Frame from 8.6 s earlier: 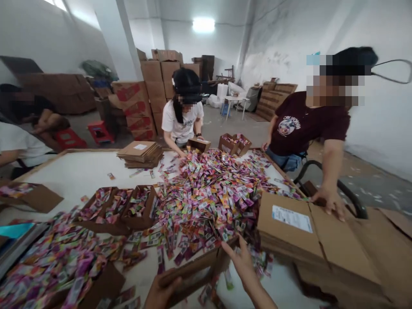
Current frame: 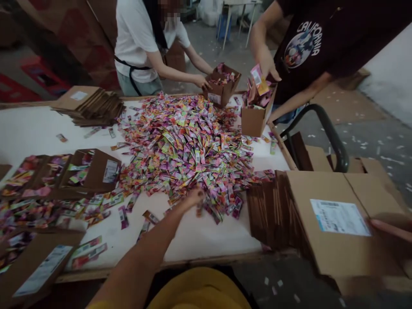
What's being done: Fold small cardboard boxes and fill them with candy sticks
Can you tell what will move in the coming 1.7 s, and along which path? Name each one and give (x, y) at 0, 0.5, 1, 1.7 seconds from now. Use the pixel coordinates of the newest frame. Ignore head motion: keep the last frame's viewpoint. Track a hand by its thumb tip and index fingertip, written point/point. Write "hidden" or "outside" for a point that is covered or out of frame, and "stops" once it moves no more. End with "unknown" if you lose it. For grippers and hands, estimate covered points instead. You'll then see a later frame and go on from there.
small brown cardboard box: hidden (195, 234) (121, 251) (107, 251)
left hand: (211, 195)/(208, 197) (155, 220)/(154, 211) (90, 248)/(90, 226) (82, 263)/(80, 256)

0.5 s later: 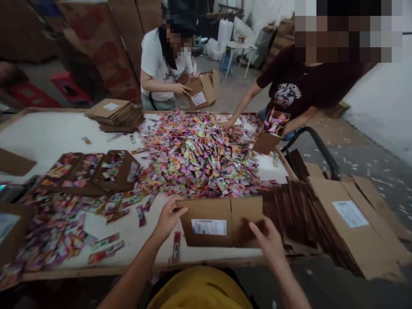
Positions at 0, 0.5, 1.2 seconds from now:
small brown cardboard box: (222, 221) (155, 235) (138, 239)
left hand: (188, 208)/(185, 202) (131, 230)/(127, 213) (117, 248)/(113, 243)
right hand: (251, 219)/(254, 214) (166, 242)/(168, 222) (150, 235)/(157, 223)

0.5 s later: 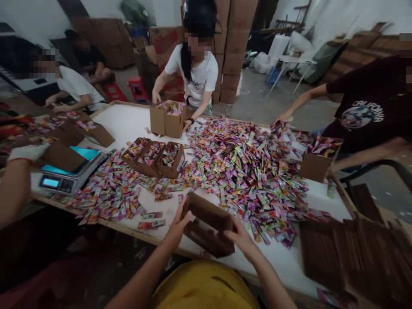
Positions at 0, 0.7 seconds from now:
small brown cardboard box: (209, 225) (190, 223)
left hand: (192, 212)/(186, 197) (175, 224)/(170, 218)
right hand: (219, 234)/(217, 217) (200, 223)/(204, 215)

